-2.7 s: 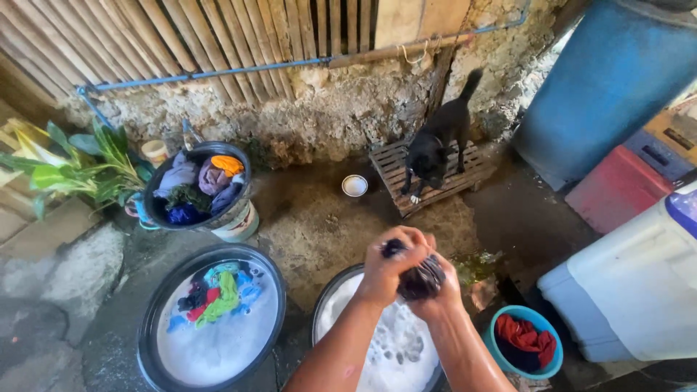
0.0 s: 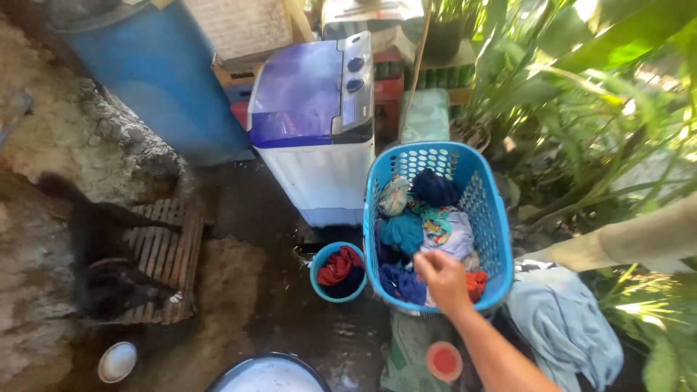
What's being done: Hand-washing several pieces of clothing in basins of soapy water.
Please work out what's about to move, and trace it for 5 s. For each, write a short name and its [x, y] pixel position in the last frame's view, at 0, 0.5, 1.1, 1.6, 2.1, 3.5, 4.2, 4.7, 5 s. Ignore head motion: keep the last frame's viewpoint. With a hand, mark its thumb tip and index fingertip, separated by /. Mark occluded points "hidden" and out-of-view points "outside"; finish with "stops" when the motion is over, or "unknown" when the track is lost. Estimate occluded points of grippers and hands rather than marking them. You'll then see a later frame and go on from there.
teal garment with tan trim: [401, 233] [401, 233] [402, 191] [442, 210] outside outside outside outside outside
black garment with blue and white panels: hidden hidden [428, 236] [420, 271] [420, 271] hidden hidden hidden hidden
right hand: [419, 259]/[415, 261] [393, 246]/[406, 220] [427, 192]/[415, 191] [427, 173]/[433, 178] outside/[141, 337] outside outside/[277, 388] [261, 373]/[234, 358] outside/[245, 391]

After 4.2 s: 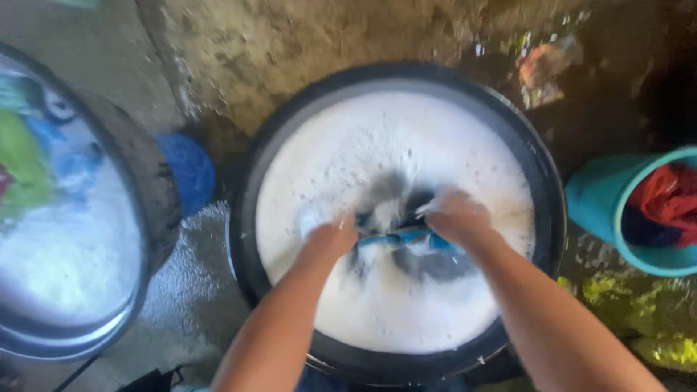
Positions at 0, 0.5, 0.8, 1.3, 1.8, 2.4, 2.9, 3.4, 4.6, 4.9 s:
teal garment with tan trim: [396, 236] [426, 335] [390, 229] [381, 224] hidden hidden hidden hidden outside outside
left hand: [351, 233]/[348, 206] outside/[275, 299] [337, 258]/[334, 211] [317, 250]/[319, 198] unknown
right hand: [431, 217]/[435, 206] outside [456, 265]/[448, 189] [470, 275]/[462, 200] unknown

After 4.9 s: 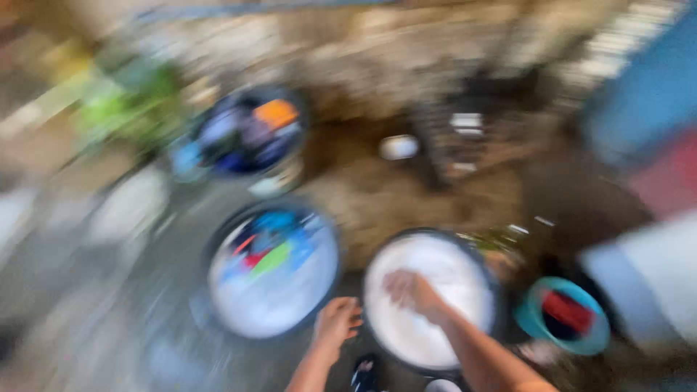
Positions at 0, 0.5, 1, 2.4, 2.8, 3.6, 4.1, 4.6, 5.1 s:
black garment with blue and white panels: hidden outside outside [520, 185] [533, 273] [459, 279] [424, 309] [446, 269] [419, 289]
right hand: [392, 288]/[387, 285] outside outside [606, 201]/[624, 192] [515, 221]/[529, 193] [497, 287]/[488, 260] [435, 314]/[433, 293] [500, 295]/[489, 265] [441, 297]/[436, 289]

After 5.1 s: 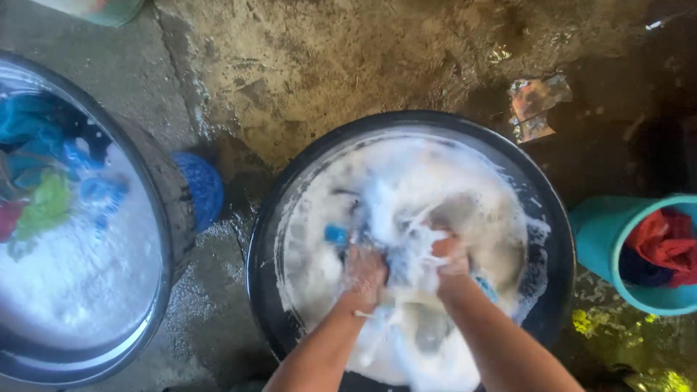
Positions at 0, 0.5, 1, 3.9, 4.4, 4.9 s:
black garment with blue and white panels: [401, 248] outside hidden hidden hidden hidden
left hand: [367, 257]/[366, 232] outside unknown
right hand: [444, 253]/[436, 234] outside/[586, 347] unknown

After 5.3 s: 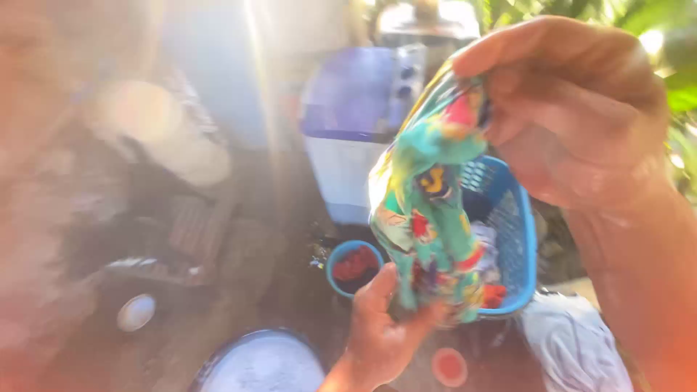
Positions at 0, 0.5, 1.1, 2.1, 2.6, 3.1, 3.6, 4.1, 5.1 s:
green cartoon-print garment: [430, 201] outside outside outside outside outside outside outside outside
left hand: [436, 312]/[416, 269] outside outside outside outside outside outside outside outside
right hand: [507, 95]/[475, 74] [248, 239]/[243, 248] outside outside outside outside outside outside outside

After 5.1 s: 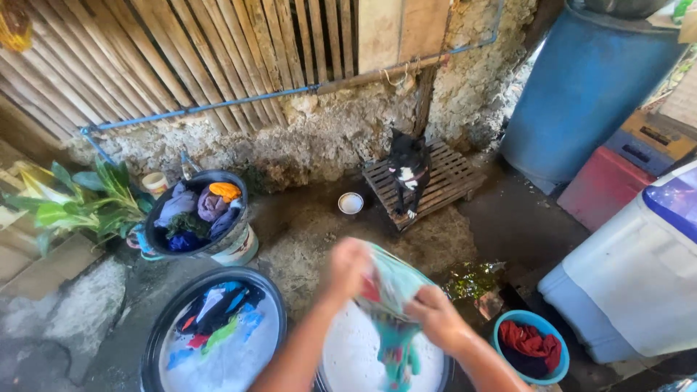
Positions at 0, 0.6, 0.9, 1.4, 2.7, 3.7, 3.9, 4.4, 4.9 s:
green cartoon-print garment: [392, 299] [433, 276] [406, 312] [432, 310] [411, 299] [398, 296] [418, 287] [369, 301] [359, 287]
left hand: [378, 259]/[381, 263] [358, 294]/[360, 292] [382, 287]/[383, 270] [394, 326]/[395, 306] [420, 305]/[410, 304] [325, 271]/[329, 257] [332, 271]/[329, 248] [379, 263]/[383, 251] [321, 299]/[319, 269]
right hand: [415, 308]/[404, 302] [507, 260]/[501, 238] [457, 302]/[458, 296] [418, 280]/[417, 256] [424, 331]/[432, 332] [491, 294]/[489, 304] [526, 262]/[522, 270] [389, 279]/[395, 253] [392, 286]/[390, 261]

